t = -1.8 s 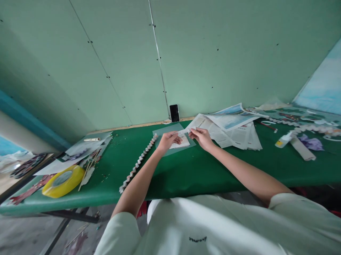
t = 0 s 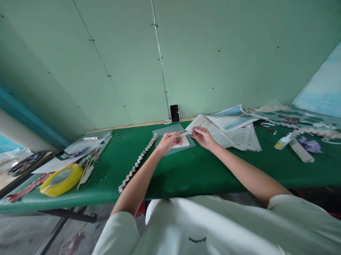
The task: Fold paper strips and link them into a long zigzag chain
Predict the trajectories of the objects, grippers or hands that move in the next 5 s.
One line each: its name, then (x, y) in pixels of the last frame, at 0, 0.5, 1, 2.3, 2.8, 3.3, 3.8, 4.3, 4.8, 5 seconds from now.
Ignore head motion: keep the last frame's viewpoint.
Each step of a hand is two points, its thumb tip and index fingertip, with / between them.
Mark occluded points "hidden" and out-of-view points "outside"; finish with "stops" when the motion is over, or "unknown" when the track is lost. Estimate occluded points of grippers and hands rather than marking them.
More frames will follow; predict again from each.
left hand: (180, 133)/(185, 132) (183, 136)/(185, 136) (183, 138)/(187, 141) (186, 138)/(188, 143) (187, 139)/(189, 144) stops
right hand: (194, 129)/(193, 130) (193, 129)/(192, 130) (193, 132)/(191, 132) (188, 134)/(189, 139) (187, 135)/(190, 140) (187, 134)/(190, 141) (193, 129)/(190, 133) (191, 129)/(188, 134) (186, 134)/(187, 142) (194, 126)/(190, 130)

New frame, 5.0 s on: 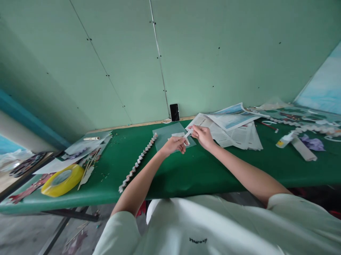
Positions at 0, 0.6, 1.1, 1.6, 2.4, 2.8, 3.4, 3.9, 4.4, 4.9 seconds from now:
narrow newspaper strip: (188, 135) (190, 133) (186, 143) (185, 145) (184, 140) (184, 139) (185, 140) (186, 141) (185, 138) (183, 138)
left hand: (187, 138)/(187, 146) (188, 138)/(189, 145) (187, 145)/(190, 148) (187, 142)/(189, 149) (188, 145)/(189, 146) (188, 143)/(189, 145) (189, 143)/(189, 145) (188, 142)/(188, 145) (187, 139)/(187, 142) (182, 137)/(184, 139)
right hand: (194, 125)/(190, 130) (186, 134)/(184, 139) (187, 139)/(179, 134) (187, 142)/(178, 139) (184, 138)/(183, 142) (185, 138)/(186, 142) (185, 137)/(187, 142) (186, 136)/(186, 141) (187, 135)/(189, 140) (183, 141)/(186, 145)

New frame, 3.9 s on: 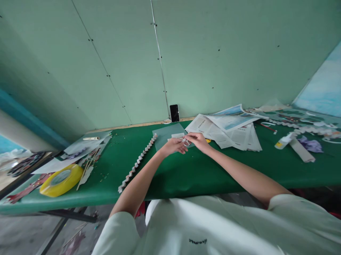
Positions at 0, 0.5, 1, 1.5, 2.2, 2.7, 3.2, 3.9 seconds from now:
left hand: (188, 142)/(188, 145) (187, 139)/(187, 143) (182, 137)/(184, 139) (182, 137)/(184, 141) (182, 138)/(185, 140) (184, 139)/(186, 143) (182, 137)/(185, 140) (181, 138)/(183, 140)
right hand: (186, 136)/(186, 141) (187, 135)/(188, 140) (183, 141)/(186, 145) (183, 141)/(186, 148) stops

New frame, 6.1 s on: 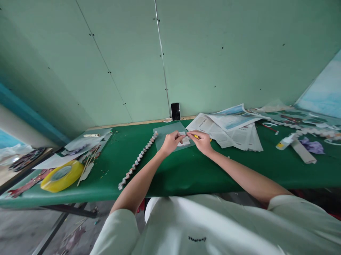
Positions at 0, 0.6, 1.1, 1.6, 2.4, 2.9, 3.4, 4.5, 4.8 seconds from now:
narrow newspaper strip: (184, 136) (184, 133) (181, 136) (180, 136) (180, 136) (183, 139) (182, 139) (177, 132) (177, 132)
left hand: (185, 135)/(181, 141) (183, 132)/(179, 139) (185, 136)/(183, 137) (185, 139)/(183, 138) (183, 139)/(181, 136) (181, 143)/(183, 140) (182, 142)/(182, 139) (185, 134)/(184, 134) (184, 134)/(185, 137)
right hand: (189, 135)/(186, 135) (189, 132)/(189, 134) (188, 135)/(188, 135) (186, 137)/(186, 138) (183, 141)/(185, 143) (185, 145)/(186, 147) (183, 143)/(186, 144) (184, 137)/(188, 144) (186, 136)/(187, 142)

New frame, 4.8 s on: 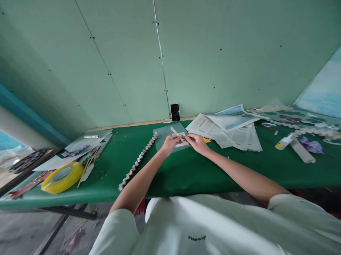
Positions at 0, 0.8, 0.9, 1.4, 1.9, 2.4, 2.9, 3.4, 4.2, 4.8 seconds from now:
narrow newspaper strip: (176, 132) (185, 136) (185, 139) (185, 141) (185, 141) (184, 143) (184, 143) (185, 139) (185, 140) (184, 142)
left hand: (183, 135)/(184, 138) (189, 144)/(189, 147) (189, 144)/(189, 147) (189, 146)/(190, 148) (187, 146)/(189, 149) (185, 145)/(189, 148) (186, 143)/(189, 147) (188, 142)/(189, 145) stops
right hand: (185, 136)/(187, 143) (185, 138)/(185, 138) (185, 137)/(184, 138) (188, 142)/(182, 140) (189, 143)/(182, 141) (189, 144)/(182, 142) (190, 145)/(181, 143) (188, 136)/(186, 138) stops

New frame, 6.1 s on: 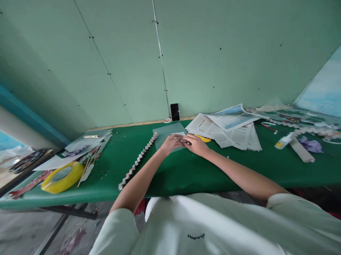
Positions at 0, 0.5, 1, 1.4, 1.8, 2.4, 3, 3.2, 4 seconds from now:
narrow newspaper strip: (181, 140) (183, 138) (182, 138) (182, 138) (182, 138) (180, 141) (180, 138) (171, 132) (160, 134)
left hand: (182, 137)/(182, 137) (184, 138)/(184, 139) (183, 139)/(183, 139) (183, 139)/(184, 140) (184, 139)/(184, 139) (180, 141)/(183, 143) (179, 135)/(181, 137) (169, 133)/(172, 132) (159, 137)/(158, 135)
right hand: (183, 142)/(180, 141) (185, 139)/(184, 140) (183, 140)/(185, 142) (183, 140)/(187, 143) (183, 139)/(188, 143) (181, 143)/(185, 147) (182, 143)/(184, 147) stops

